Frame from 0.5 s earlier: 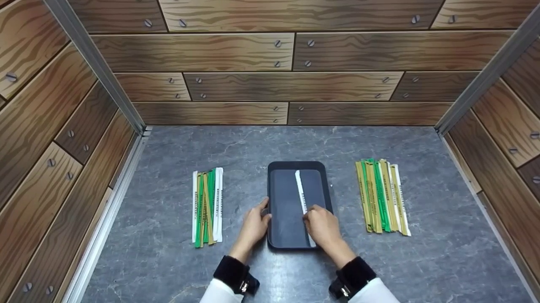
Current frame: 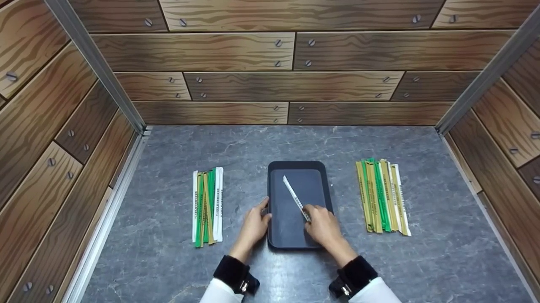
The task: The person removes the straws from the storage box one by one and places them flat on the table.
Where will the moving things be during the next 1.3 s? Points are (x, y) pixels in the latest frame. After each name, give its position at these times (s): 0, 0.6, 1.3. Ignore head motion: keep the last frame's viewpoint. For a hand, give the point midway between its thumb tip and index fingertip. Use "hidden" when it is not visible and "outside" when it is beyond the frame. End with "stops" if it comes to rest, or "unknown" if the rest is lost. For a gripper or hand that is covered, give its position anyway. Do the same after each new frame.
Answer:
white paper-wrapped straw: (301, 208) (316, 202) (373, 193)
right hand: (313, 219) (325, 209) (380, 199)

